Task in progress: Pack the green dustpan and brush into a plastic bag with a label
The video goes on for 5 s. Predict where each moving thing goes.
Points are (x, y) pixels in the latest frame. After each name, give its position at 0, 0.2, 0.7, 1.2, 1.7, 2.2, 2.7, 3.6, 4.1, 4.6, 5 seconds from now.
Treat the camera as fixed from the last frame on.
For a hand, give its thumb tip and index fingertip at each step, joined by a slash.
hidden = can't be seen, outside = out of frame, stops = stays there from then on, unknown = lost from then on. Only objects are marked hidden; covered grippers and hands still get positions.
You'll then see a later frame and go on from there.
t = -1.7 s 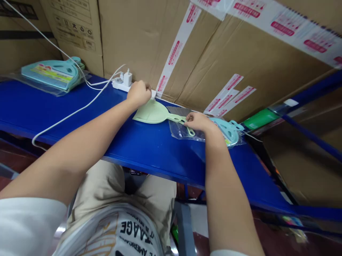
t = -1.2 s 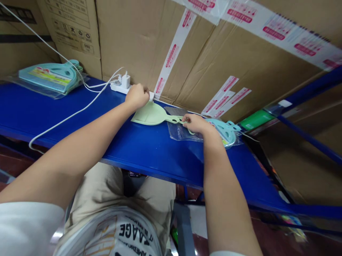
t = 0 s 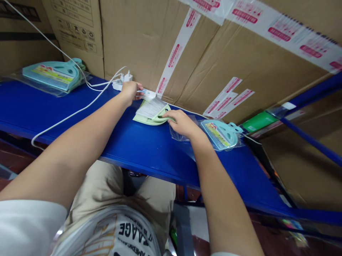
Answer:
green plastic dustpan: (152, 117) (152, 117) (152, 117) (155, 120) (156, 122) (157, 123) (158, 123) (158, 91) (161, 94) (163, 97) (166, 98)
green hand brush with grey bristles: (158, 112) (157, 110) (155, 116) (158, 118) (158, 120) (160, 121) (161, 121) (160, 92) (163, 95) (164, 98) (167, 99)
clear plastic bag: (182, 131) (182, 131) (182, 131) (182, 131) (182, 131) (182, 131) (182, 131) (182, 127) (184, 125) (185, 122) (184, 119)
yellow printed paper label: hidden hidden (150, 102) (142, 113) stops
right hand: (168, 121)/(159, 119) (170, 120)/(159, 116) (175, 115)/(173, 116) (174, 118)/(172, 118) (174, 119)/(171, 117) (173, 120)/(174, 116) (172, 120)/(171, 117) (175, 117)/(183, 123) (185, 120)/(184, 123) (186, 118)/(184, 122) (184, 116)/(182, 119)

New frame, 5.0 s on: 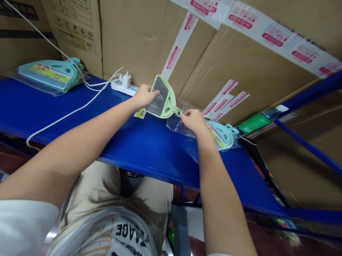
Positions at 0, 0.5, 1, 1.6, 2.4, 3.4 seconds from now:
green plastic dustpan: (164, 99) (169, 100) (169, 102) (168, 92) (169, 99) (179, 103)
green hand brush with grey bristles: (165, 100) (170, 102) (171, 104) (169, 94) (170, 100) (180, 104)
clear plastic bag: (181, 119) (182, 117) (184, 114) (183, 102) (181, 105) (179, 103)
left hand: (159, 94)/(157, 96) (164, 95)/(164, 98) (166, 94)/(166, 98) (159, 87)/(159, 91) (160, 89)/(162, 90) (161, 105)/(162, 96)
right hand: (181, 117)/(180, 120) (174, 111)/(177, 113) (174, 105)/(179, 108) (192, 105)/(193, 107) (190, 106)/(192, 107) (201, 106)/(202, 107)

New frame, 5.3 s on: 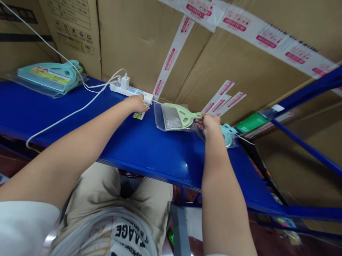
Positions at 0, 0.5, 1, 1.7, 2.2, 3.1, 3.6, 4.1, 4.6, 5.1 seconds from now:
green plastic dustpan: (178, 117) (175, 122) stops
green hand brush with grey bristles: (179, 117) (175, 123) (174, 123) stops
clear plastic bag: (174, 117) (172, 123) (171, 123) (169, 124) (169, 124) (169, 124) (169, 124) (169, 124) (166, 125) (165, 124)
yellow printed paper label: (139, 114) (139, 114) (139, 115) (168, 110) (167, 107) (171, 105) (174, 107) (154, 103) (153, 110) (155, 116)
left hand: (147, 112)/(144, 102) (142, 114)/(149, 105) (148, 111)/(149, 112) (165, 117)/(168, 113) (166, 116)/(169, 104) (159, 112)/(162, 105) (162, 98)/(164, 97) (154, 104)/(156, 97) (157, 106)/(162, 102) (154, 118)/(160, 116)
right hand: (199, 115)/(200, 112) (192, 121)/(190, 121) (191, 121)/(188, 124) (168, 110)/(174, 109) (166, 109)/(175, 110) (178, 101)/(185, 104) (182, 101)/(187, 103) (168, 112)/(176, 111) (163, 121)/(163, 113) (165, 118)/(168, 113)

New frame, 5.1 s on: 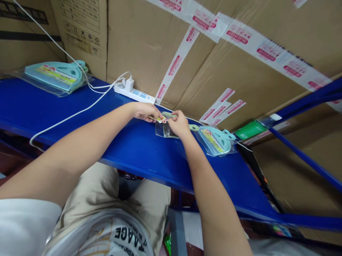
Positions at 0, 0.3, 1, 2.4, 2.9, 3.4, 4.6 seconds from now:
yellow printed paper label: (158, 119) (155, 122) (161, 124) (169, 128) (169, 127) (170, 127) (164, 123)
left hand: (156, 121)/(163, 120) (157, 122)/(163, 120) (163, 121)/(164, 109) (169, 125)/(167, 111) (169, 123)/(168, 117) (167, 126)/(169, 115) (161, 118)/(164, 111)
right hand: (167, 121)/(169, 117) (168, 121)/(170, 116) (167, 120)/(170, 116) (169, 120)/(170, 115) (168, 119)/(170, 115) (169, 120)/(171, 115) (182, 122)/(182, 127)

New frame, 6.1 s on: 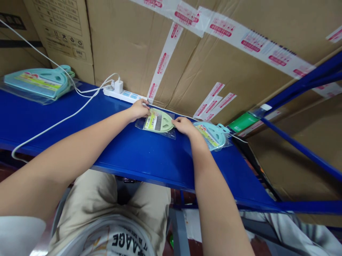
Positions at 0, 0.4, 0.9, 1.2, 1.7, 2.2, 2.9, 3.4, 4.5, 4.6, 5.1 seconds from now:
yellow printed paper label: (152, 121) (154, 121) (156, 122) (156, 123) (156, 123) (156, 123) (158, 122) stops
left hand: (151, 117)/(149, 105) (152, 116)/(149, 106) (153, 117)/(150, 108) (152, 120)/(153, 110) (152, 121)/(155, 110) (152, 120)/(156, 111) (150, 117)/(156, 111) (148, 117)/(154, 114) (143, 117)/(148, 117) stops
right hand: (171, 122)/(173, 126) (171, 122)/(173, 126) (171, 122)/(173, 126) (171, 122)/(171, 126) (170, 122)/(171, 126) (171, 122)/(171, 126) (171, 122)/(172, 126) (171, 122)/(172, 126) (174, 121)/(174, 126) (174, 122)/(172, 126) (179, 122)/(179, 128)

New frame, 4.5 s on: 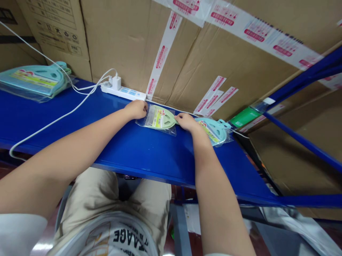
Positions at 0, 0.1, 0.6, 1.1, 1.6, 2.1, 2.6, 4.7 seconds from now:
green plastic dustpan: (162, 119) (162, 119) (163, 119) (165, 117) (167, 114) (167, 110) (166, 104) hidden
green hand brush with grey bristles: (163, 119) (163, 119) (164, 119) (166, 117) (168, 114) (168, 110) (167, 105) hidden
clear plastic bag: (158, 119) (158, 119) (158, 119) (161, 117) (163, 115) (164, 111) (164, 106) hidden
yellow printed paper label: (159, 119) (159, 119) (159, 119) (161, 117) (164, 114) (165, 111) (164, 105) hidden
left hand: (142, 114)/(147, 114) (143, 115)/(147, 114) (143, 113)/(147, 112) (142, 110)/(142, 106) (148, 106)/(141, 100) (156, 96)/(154, 105) (154, 102)/(155, 102) unknown
right hand: (174, 118)/(173, 123) (174, 118)/(172, 122) (179, 119)/(179, 124) (182, 120)/(182, 115) (184, 117)/(188, 110) (184, 116)/(186, 108) (192, 106)/(194, 104) (176, 113)/(178, 111)

